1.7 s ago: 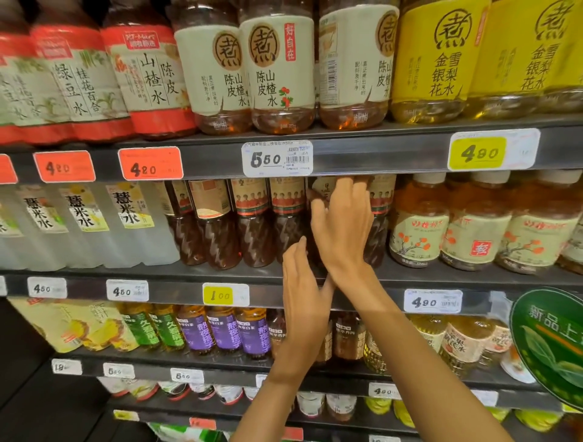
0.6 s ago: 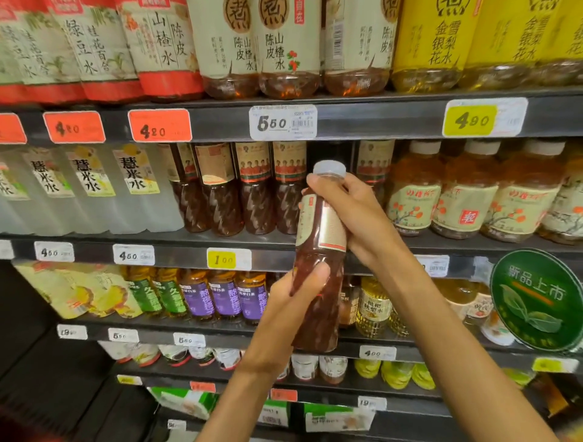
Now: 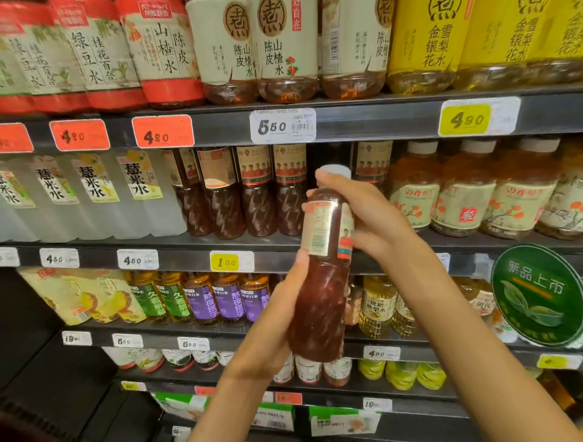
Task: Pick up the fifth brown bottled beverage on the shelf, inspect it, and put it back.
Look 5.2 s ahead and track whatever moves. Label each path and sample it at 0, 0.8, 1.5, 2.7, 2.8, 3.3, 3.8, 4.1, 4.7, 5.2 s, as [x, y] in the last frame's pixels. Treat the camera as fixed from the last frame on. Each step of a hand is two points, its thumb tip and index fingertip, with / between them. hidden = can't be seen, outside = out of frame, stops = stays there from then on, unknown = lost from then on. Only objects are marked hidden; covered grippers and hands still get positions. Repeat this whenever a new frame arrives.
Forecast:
dark brown drink bottle: [324, 266] [332, 270] [337, 272] [347, 258] [346, 262] [333, 235] [323, 245] [351, 228] [343, 235] [347, 235]
left hand: [309, 250]/[347, 266] [318, 259]/[371, 298] [324, 247]/[377, 291] [359, 266]/[388, 278] [364, 286]/[370, 285] [349, 292]/[334, 256] [331, 277]/[318, 239] [359, 298]/[346, 252] [334, 252]/[350, 248] [318, 232]/[363, 256]
right hand: [313, 175]/[310, 184] [338, 162]/[314, 181] [344, 154]/[322, 173] [329, 168]/[326, 176] [334, 167]/[330, 175] [319, 200]/[316, 174] [314, 260]/[309, 221] [354, 187]/[343, 165] [362, 137]/[328, 154] [346, 128]/[327, 147]

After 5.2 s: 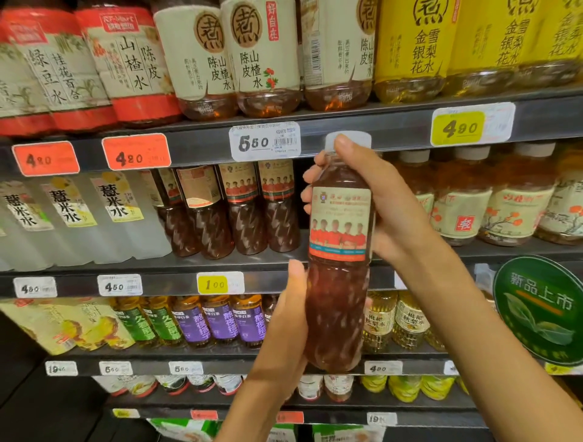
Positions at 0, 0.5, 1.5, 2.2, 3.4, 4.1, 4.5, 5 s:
dark brown drink bottle: [339, 258] [339, 259] [353, 223] hidden [345, 261] [314, 264] [336, 260] [332, 244]
left hand: [307, 257]/[358, 276] [320, 245]/[389, 273] [308, 215]/[369, 232] unknown
right hand: [332, 144]/[312, 164] [338, 134]/[301, 156] [370, 76]/[336, 97] unknown

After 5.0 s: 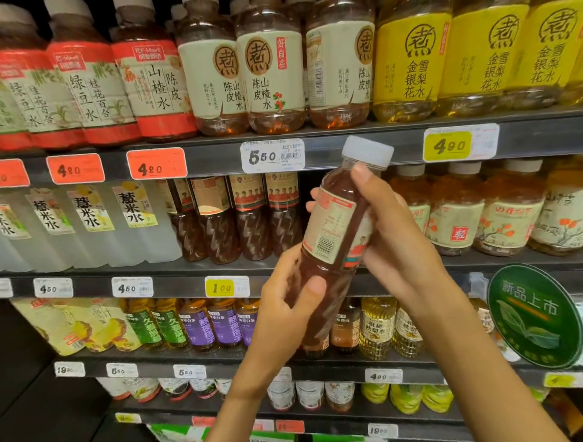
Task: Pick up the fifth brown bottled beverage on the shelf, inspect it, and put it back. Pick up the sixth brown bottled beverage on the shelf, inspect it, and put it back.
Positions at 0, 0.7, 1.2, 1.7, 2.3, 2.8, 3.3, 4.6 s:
dark brown drink bottle: [332, 248] [331, 257] [342, 250] [348, 294] [319, 233] [322, 213] [315, 217] [320, 212]
dark brown drink bottle: [367, 183] [367, 183] [367, 183] [367, 183] [367, 183] [367, 183] [367, 183] [361, 226]
left hand: [324, 267]/[324, 238] [309, 251]/[364, 278] [317, 260]/[341, 252] [327, 288]/[362, 301] [333, 268]/[308, 235] [341, 246]/[304, 214] [326, 260]/[301, 228] [383, 279]/[329, 227]
right hand: [348, 172]/[321, 176] [342, 162]/[314, 170] [346, 157]/[327, 165] [339, 223]/[329, 224] [307, 211]/[341, 178] [313, 195]/[334, 186] [303, 200]/[332, 181] [358, 192]/[373, 194]

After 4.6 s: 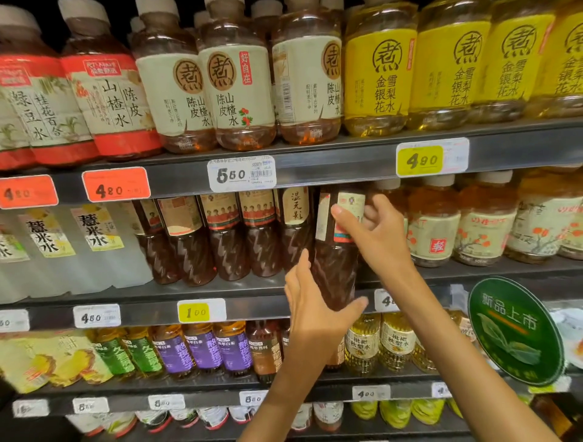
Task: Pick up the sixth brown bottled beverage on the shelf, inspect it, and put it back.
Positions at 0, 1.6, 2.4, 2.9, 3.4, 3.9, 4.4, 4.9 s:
dark brown drink bottle: [338, 244] [372, 347] [433, 340] [460, 349] [491, 358] [493, 349] [456, 349] [472, 344]
left hand: [364, 297]/[307, 244] [348, 332]/[372, 366] [428, 333]/[450, 350] unknown
right hand: [334, 209]/[349, 209] [373, 207]/[364, 231] [417, 186]/[397, 205] unknown

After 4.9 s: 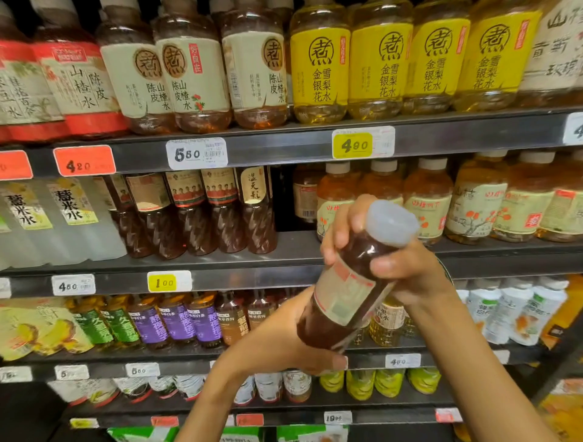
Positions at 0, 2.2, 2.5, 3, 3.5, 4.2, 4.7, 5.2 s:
dark brown drink bottle: [351, 284] [311, 281] [335, 282] [343, 288] [323, 299] [332, 289] [336, 279] [318, 254]
left hand: [347, 360]/[353, 300] [328, 309]/[310, 253] [347, 345]/[340, 296] [343, 320]/[357, 306] [314, 306]/[357, 305] [350, 354]/[350, 337] [362, 351]/[350, 295] [347, 307]/[322, 264]
right hand: [354, 267]/[341, 227] [303, 291]/[299, 259] [343, 199]/[326, 195] [330, 192]/[301, 212] [313, 218]/[315, 235] [316, 202]/[313, 211] [323, 235]/[301, 183] [289, 240]/[305, 182]

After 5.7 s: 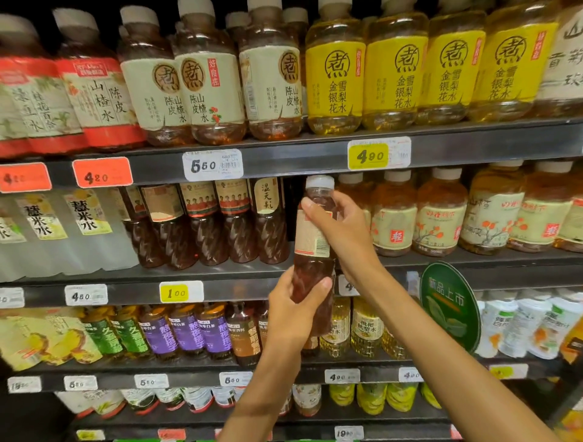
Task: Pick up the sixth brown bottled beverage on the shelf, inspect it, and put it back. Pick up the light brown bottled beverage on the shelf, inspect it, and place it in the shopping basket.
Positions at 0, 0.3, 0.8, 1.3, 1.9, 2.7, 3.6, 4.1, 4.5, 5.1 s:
dark brown drink bottle: [315, 255] [312, 233] [309, 215] [308, 216] [309, 214] [309, 214] [309, 214] [309, 214] [309, 214] hidden
wide light brown drink bottle: [353, 196] [353, 196] [353, 196] [353, 196] [353, 196] [364, 219] [429, 346] [419, 352] [423, 367] outside
left hand: [329, 278]/[320, 263] [324, 259]/[303, 238] [323, 239]/[292, 215] [317, 253]/[285, 215] [320, 253]/[292, 228] [365, 273]/[326, 224] [367, 320]/[376, 308] [329, 303]/[365, 307] [331, 322]/[364, 335] outside
right hand: [303, 202]/[314, 191] [299, 204]/[322, 186] [297, 190]/[324, 175] [303, 209]/[325, 199] [366, 192]/[373, 195] [340, 200]/[361, 187] [353, 220]/[347, 234] [358, 225]/[351, 234] [402, 268]/[391, 272] outside

